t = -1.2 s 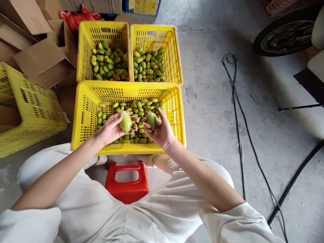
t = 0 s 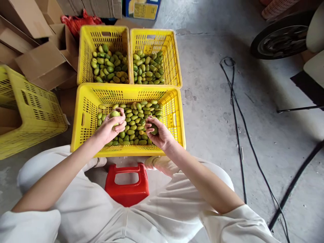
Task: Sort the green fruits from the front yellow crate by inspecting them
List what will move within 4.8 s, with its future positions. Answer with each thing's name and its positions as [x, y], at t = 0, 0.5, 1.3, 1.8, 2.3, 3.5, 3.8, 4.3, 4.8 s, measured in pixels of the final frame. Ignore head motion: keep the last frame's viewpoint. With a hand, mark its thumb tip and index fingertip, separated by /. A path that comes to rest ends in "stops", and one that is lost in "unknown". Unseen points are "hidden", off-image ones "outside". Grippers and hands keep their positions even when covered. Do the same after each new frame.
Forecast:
yellow-green mango: [115, 119] [121, 118] [115, 115] [113, 122] [124, 120] [125, 122] [119, 123] [112, 122] [130, 122]
green mango: [154, 128] [147, 121] [148, 123] [156, 127] [158, 125] [153, 119] [156, 124] [152, 121] [156, 125]
left hand: [127, 119]/[120, 114] [123, 109]/[122, 113] [116, 102]/[117, 111] [121, 112]/[117, 113] [124, 115]/[125, 110] [128, 117]/[129, 116] [130, 121]/[121, 117] [117, 103]/[113, 118] [131, 120]/[131, 115]
right hand: [145, 117]/[151, 117] [149, 116]/[150, 115] [150, 112]/[145, 114] [151, 111]/[153, 119] [153, 112]/[155, 113] [156, 107]/[153, 109] [150, 113]/[154, 110] [154, 109]/[153, 111] [149, 113]/[154, 114]

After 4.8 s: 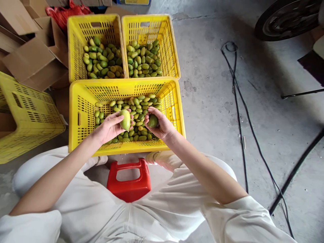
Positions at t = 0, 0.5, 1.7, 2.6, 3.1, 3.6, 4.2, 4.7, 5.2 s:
yellow-green mango: [125, 119] [115, 122] [118, 116] [117, 115] [110, 117] [122, 116] [118, 115] [111, 119] [120, 117]
green mango: [153, 121] [141, 122] [147, 118] [140, 115] [146, 116] [142, 116] [142, 112] [148, 120] [145, 113]
left hand: [125, 117]/[125, 113] [127, 116]/[117, 121] [117, 113]/[119, 107] [117, 108]/[120, 107] [113, 98]/[114, 110] [117, 107]/[123, 109] [118, 108]/[116, 109] [123, 111]/[118, 114] [119, 109]/[121, 110]
right hand: [145, 109]/[151, 110] [136, 116]/[141, 114] [143, 105]/[141, 106] [140, 107]/[141, 104] [135, 112]/[141, 111] [143, 102]/[137, 108] [142, 101]/[143, 109] [139, 104]/[144, 111] [146, 104]/[143, 107]

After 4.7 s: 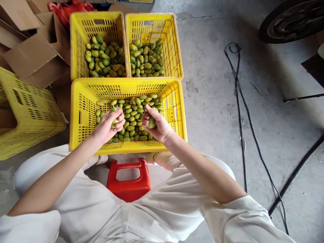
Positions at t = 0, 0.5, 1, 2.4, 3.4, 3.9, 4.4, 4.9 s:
yellow-green mango: [114, 118] [123, 117] [113, 119] [117, 117] [120, 113] [112, 121] [112, 120] [109, 115]
green mango: [151, 120] [148, 114] [153, 121] [156, 114] [155, 108] [158, 112] [155, 108] [148, 112]
left hand: [127, 111]/[121, 114] [122, 109]/[124, 110] [122, 106]/[115, 115] [117, 99]/[120, 111] [119, 103]/[121, 105] [124, 106]/[114, 110] [120, 103]/[114, 110] [119, 103]/[110, 106]
right hand: [143, 104]/[148, 112] [149, 104]/[146, 107] [148, 102]/[151, 110] [148, 105]/[151, 104] [160, 96]/[155, 98] [152, 103]/[154, 102] [153, 99]/[148, 101] [151, 98]/[144, 104]

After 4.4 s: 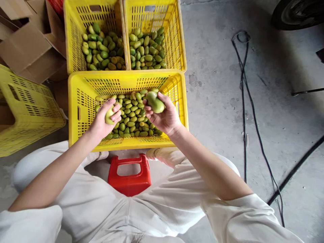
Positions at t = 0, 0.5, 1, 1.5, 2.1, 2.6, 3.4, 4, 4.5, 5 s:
yellow-green mango: [110, 115] [107, 110] [109, 112] [107, 112] [116, 110] [106, 111] [106, 113] [116, 114] [120, 114] [117, 116]
green mango: [155, 103] [148, 107] [151, 107] [157, 115] [152, 111] [152, 109] [147, 118] [146, 116] [143, 112] [146, 113]
left hand: [118, 97]/[112, 105] [117, 98]/[108, 101] [119, 103]/[113, 100] [114, 90]/[110, 106] [119, 96]/[119, 99] [114, 90]/[110, 101] [114, 94]/[110, 102] [126, 104]/[123, 106] [125, 104]/[127, 106] [127, 111]/[125, 108]
right hand: [154, 93]/[149, 95] [152, 91]/[143, 98] [154, 94]/[145, 95] [148, 104]/[149, 98] [148, 99]/[149, 98] [155, 95]/[146, 95] [144, 105]/[139, 107] [138, 113]/[138, 106] [143, 102]/[140, 101] [144, 98]/[139, 101]

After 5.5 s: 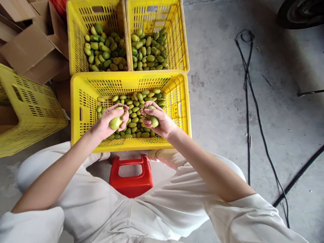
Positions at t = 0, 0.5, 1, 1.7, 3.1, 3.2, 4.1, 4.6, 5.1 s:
yellow-green mango: [116, 120] [113, 115] [111, 119] [121, 114] [113, 114] [112, 115] [115, 109] [113, 116] [117, 115]
green mango: [152, 117] [147, 114] [151, 119] [154, 115] [155, 109] [154, 109] [157, 109] [160, 113] [155, 116]
left hand: [127, 110]/[126, 110] [115, 98]/[116, 105] [122, 97]/[112, 109] [126, 106]/[122, 104] [118, 105]/[117, 105] [118, 102]/[114, 107] [114, 95]/[116, 100] [121, 96]/[115, 107] [120, 96]/[120, 106]
right hand: [143, 112]/[148, 107] [151, 104]/[145, 102] [141, 113]/[144, 110] [146, 99]/[146, 103] [146, 108]/[151, 101] [145, 107]/[150, 102] [160, 94]/[156, 98] [158, 95]/[160, 100] [156, 100]/[153, 102]

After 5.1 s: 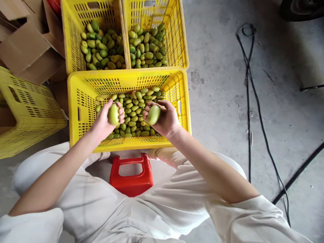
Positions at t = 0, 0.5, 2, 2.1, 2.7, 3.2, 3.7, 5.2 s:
yellow-green mango: [114, 115] [114, 120] [119, 111] [120, 111] [117, 113] [116, 112] [115, 116] [120, 107]
green mango: [153, 115] [155, 119] [151, 111] [155, 113] [157, 119] [157, 109] [152, 112] [160, 105]
left hand: [117, 95]/[117, 106] [125, 112]/[121, 110] [117, 100]/[121, 102] [119, 103]/[121, 101] [124, 111]/[120, 105] [123, 109]/[115, 103] [120, 104]/[120, 105] [116, 99]/[117, 101]
right hand: [155, 99]/[151, 101] [143, 105]/[151, 107] [154, 92]/[147, 102] [153, 93]/[149, 103] [151, 97]/[155, 106] [153, 95]/[150, 98] [151, 97]/[149, 97] [161, 89]/[153, 99]

